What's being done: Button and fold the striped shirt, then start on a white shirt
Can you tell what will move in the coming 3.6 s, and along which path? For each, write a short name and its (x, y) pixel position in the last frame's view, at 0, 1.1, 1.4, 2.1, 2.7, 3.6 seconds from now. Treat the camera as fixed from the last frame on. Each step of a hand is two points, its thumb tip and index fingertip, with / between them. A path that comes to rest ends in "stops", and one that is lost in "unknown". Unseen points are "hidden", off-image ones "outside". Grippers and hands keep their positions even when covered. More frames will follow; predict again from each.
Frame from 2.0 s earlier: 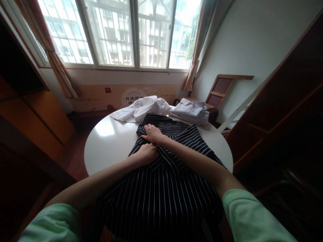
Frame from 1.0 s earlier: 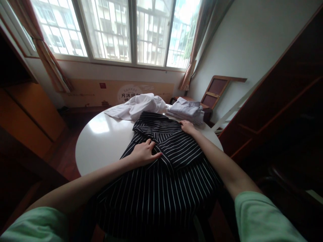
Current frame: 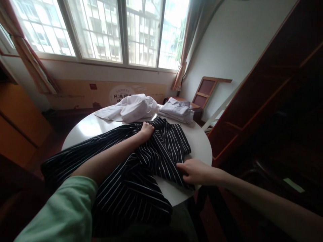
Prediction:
black striped shirt: (134, 165) (143, 157) stops
left hand: (150, 132)/(151, 132) (98, 143)/(95, 137) (96, 138)/(99, 134) (97, 133)/(89, 126) (91, 132)/(89, 131) (144, 127)/(148, 121)
right hand: (185, 175)/(182, 173) (190, 139)/(188, 135) (190, 138)/(188, 134) (176, 138)/(175, 133) (169, 141)/(167, 135) (184, 125)/(177, 119)

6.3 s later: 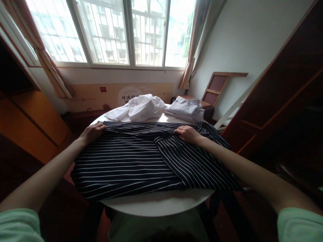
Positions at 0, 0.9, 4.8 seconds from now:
left hand: (103, 131)/(106, 129) (96, 136)/(100, 134) (97, 130)/(94, 129)
right hand: (180, 135)/(176, 133) (193, 137)/(186, 135) unknown

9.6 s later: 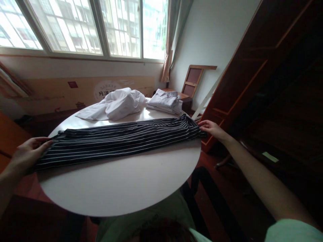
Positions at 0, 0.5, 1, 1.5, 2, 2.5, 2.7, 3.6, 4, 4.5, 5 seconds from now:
right hand: (197, 129)/(197, 126) (191, 123)/(191, 124) (177, 125)/(178, 125) (182, 111)/(184, 111) (180, 118)/(182, 120) (194, 133)/(196, 134) (190, 125)/(191, 125) (142, 134)/(140, 129) (157, 129)/(156, 124) stops

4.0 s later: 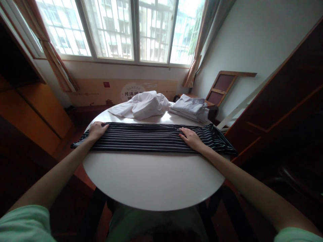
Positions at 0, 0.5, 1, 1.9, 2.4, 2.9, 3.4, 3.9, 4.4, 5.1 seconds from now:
black striped shirt: (152, 138) (152, 138) (151, 137) (154, 138) (155, 137) (164, 138) (174, 139) (179, 137) (176, 137) (177, 139)
left hand: (109, 125)/(105, 125) (104, 120)/(103, 121) (110, 126)/(108, 121) (107, 126)/(98, 123) unknown
right hand: (180, 135)/(179, 129) (180, 135)/(179, 129) (179, 135)/(178, 129) (203, 132)/(204, 128) (203, 132)/(205, 128) (203, 132)/(204, 128) (202, 131)/(202, 128) (159, 143)/(157, 137) (166, 135)/(167, 135) (166, 133)/(168, 136)

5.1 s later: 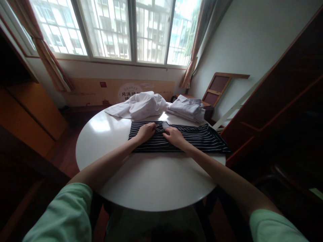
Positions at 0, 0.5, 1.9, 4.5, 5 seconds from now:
black striped shirt: (174, 139) (174, 140) (175, 138) (153, 136) (157, 145)
left hand: (154, 130)/(156, 129) (162, 137)/(161, 135) (157, 147)/(161, 144) (169, 156)/(172, 150) (135, 158)/(144, 156)
right hand: (163, 134)/(165, 136) (164, 132)/(164, 134) (172, 146)/(171, 144) unknown

